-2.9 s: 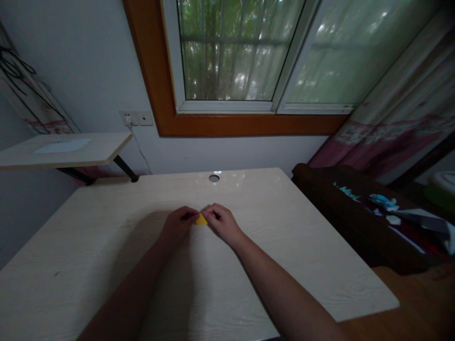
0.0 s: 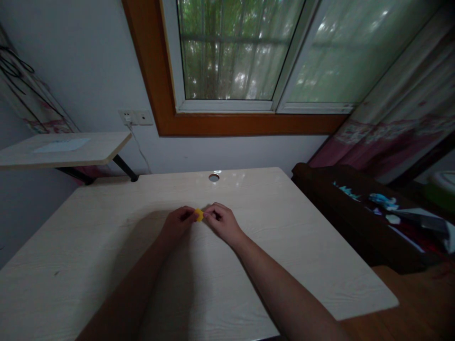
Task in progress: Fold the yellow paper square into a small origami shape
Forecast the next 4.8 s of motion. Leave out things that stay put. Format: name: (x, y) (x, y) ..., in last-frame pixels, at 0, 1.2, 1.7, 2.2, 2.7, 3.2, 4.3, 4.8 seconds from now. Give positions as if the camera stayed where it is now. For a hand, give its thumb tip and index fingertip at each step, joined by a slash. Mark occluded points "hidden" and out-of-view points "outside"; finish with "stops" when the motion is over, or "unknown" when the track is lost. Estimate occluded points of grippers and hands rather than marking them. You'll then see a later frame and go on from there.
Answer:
left hand: (198, 216)/(197, 216) (196, 216)/(197, 220) (194, 214)/(196, 218) (192, 213)/(194, 217) (193, 212)/(195, 217) (198, 215)/(198, 218) (195, 212)/(199, 207) (197, 215)/(200, 207)

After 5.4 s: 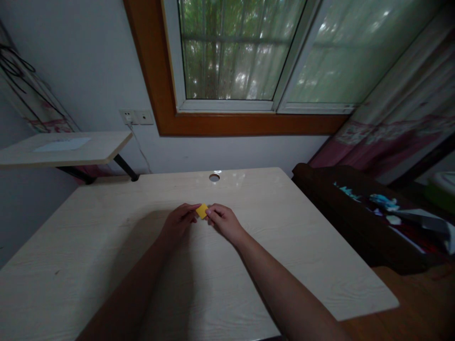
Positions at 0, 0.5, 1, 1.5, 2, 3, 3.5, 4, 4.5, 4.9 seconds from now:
left hand: (194, 213)/(201, 206) (196, 214)/(200, 211) (194, 213)/(196, 212) (194, 214)/(195, 213) (193, 213)/(194, 213) (198, 215)/(197, 214) stops
right hand: (208, 210)/(205, 217) (204, 214)/(202, 221) (206, 213)/(204, 210) (205, 216)/(205, 206) (205, 217)/(206, 211) (207, 214)/(208, 214) (208, 212)/(208, 213) (206, 214)/(205, 214) stops

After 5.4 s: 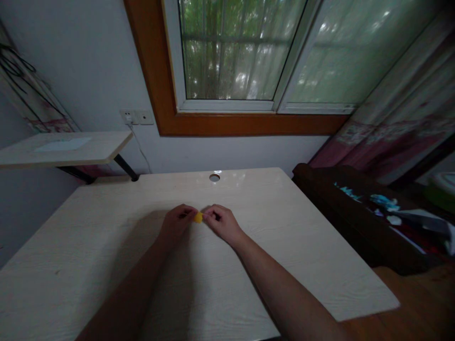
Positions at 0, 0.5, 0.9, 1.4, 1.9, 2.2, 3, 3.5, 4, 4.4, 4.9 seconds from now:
yellow folded paper: (198, 217) (199, 212) stops

